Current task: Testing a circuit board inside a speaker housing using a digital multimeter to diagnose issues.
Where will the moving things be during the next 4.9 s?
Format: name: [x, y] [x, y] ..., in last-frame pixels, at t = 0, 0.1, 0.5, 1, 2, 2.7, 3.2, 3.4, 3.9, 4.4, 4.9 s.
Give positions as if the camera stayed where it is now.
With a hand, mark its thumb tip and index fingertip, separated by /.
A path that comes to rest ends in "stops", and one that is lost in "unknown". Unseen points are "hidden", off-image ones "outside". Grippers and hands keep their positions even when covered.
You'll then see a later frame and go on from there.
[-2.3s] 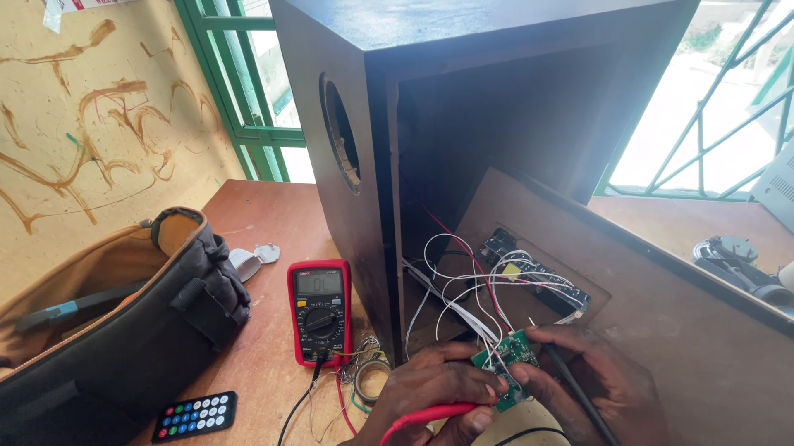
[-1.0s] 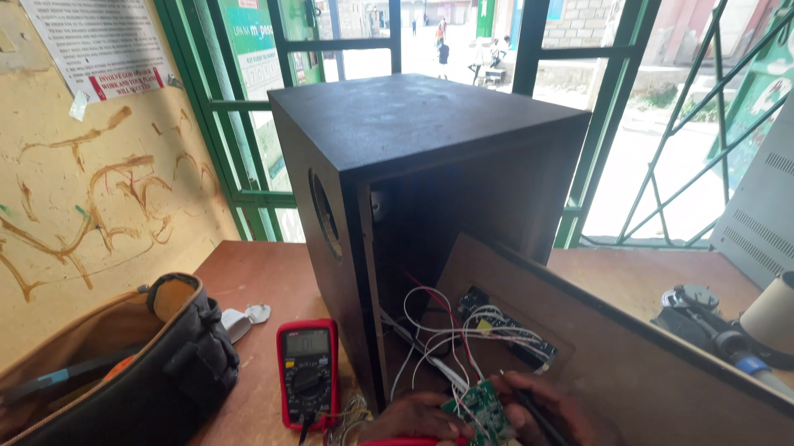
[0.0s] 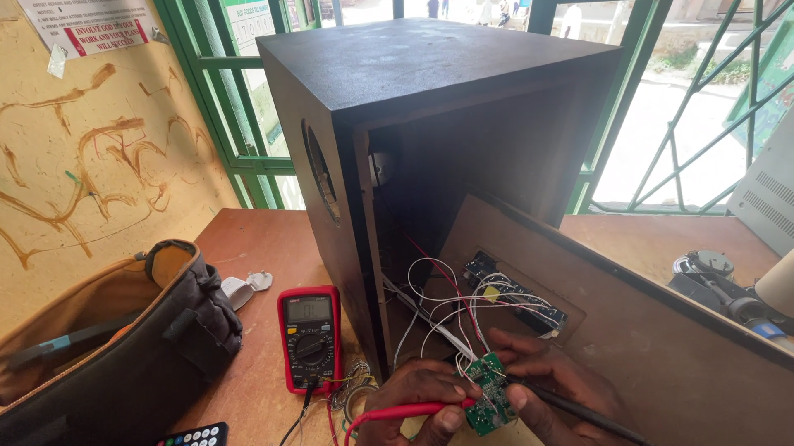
red multimeter probe: [419, 410] [419, 414] [433, 424] [430, 425] [431, 428] [428, 430] [426, 423] [424, 424] [426, 427] stops
left hand: [460, 401]/[465, 397] [462, 409]/[467, 396] [474, 410]/[476, 393] [469, 410]/[472, 388] [473, 407]/[473, 391] [474, 409]/[475, 393] [468, 407]/[470, 390] [466, 405]/[468, 391] [471, 406]/[474, 390] stops

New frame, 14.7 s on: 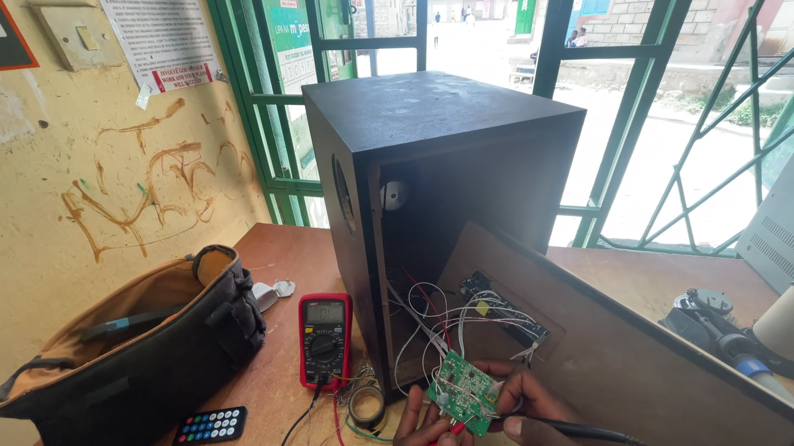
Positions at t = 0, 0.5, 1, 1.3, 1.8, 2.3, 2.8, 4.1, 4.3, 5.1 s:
red multimeter probe: [454, 431] [444, 445] [446, 444] [447, 442] [444, 441] [444, 441] outside outside outside [387, 398]
black multimeter probe: [562, 429] [556, 434] [556, 435] [554, 432] [556, 422] [554, 420] [563, 402] [554, 422] [555, 421] [519, 442]
left hand: [457, 432]/[451, 409] [456, 434]/[449, 415] [454, 429]/[452, 417] [454, 430]/[453, 420] [454, 431]/[445, 412] [452, 429]/[451, 415] [449, 438]/[452, 419] outside/[446, 417] [430, 441]/[429, 424] [427, 382]/[433, 373]
right hand: [506, 421]/[502, 415] [501, 428]/[500, 419] [497, 424]/[497, 421] [497, 421]/[495, 421] [498, 411]/[498, 421] [494, 411]/[496, 423] [501, 398]/[496, 419] [493, 403]/[488, 382] [496, 399]/[490, 384] [474, 437]/[477, 412]

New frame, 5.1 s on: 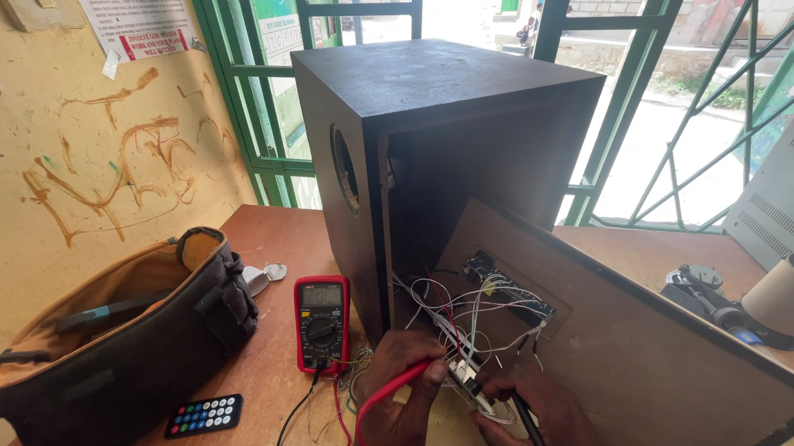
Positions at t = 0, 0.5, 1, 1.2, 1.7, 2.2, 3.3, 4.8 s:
green circuit board: [462, 375] [451, 367] [459, 383] [463, 379] [463, 379] [470, 373] [461, 372] [483, 363]
black multimeter probe: [526, 419] [530, 414] [535, 407] [574, 397] [529, 405] [534, 393] [531, 413] [556, 403]
left hand: [442, 364]/[446, 354] [448, 368]/[443, 390] [441, 367]/[434, 372] [440, 367]/[433, 372] [449, 370]/[438, 379] [455, 371]/[439, 380] [453, 372]/[435, 378] [433, 357]/[435, 372]
right hand: [480, 415]/[483, 391] [449, 393]/[446, 401] [502, 411]/[505, 388] [511, 375]/[517, 374] [473, 394]/[494, 401] [500, 368]/[514, 381] [483, 383]/[497, 411] [501, 385]/[535, 398]

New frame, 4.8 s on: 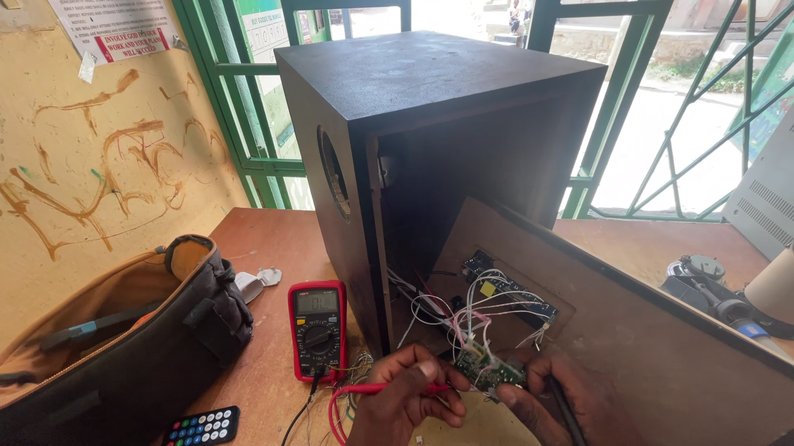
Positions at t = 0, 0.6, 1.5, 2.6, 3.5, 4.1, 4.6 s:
green circuit board: [488, 369] [495, 358] [511, 355] [513, 346] [511, 356] [509, 360] [505, 366]
red multimeter probe: [392, 389] [429, 410] [438, 412] [435, 406] [432, 396] [427, 375] [423, 386]
black multimeter probe: [564, 409] [583, 400] [596, 401] hidden [582, 408] [590, 402] [596, 407]
left hand: [435, 364]/[438, 381] [447, 406]/[444, 387] [474, 414]/[476, 394] [468, 409]/[477, 393] [473, 401]/[481, 382] [462, 380]/[470, 362] [463, 382]/[466, 359]
right hand: [507, 392]/[543, 404] [527, 358]/[538, 381] [540, 357]/[529, 381] [543, 380]/[542, 399] [543, 371]/[538, 392] [607, 371]/[556, 370] [572, 373]/[560, 374]

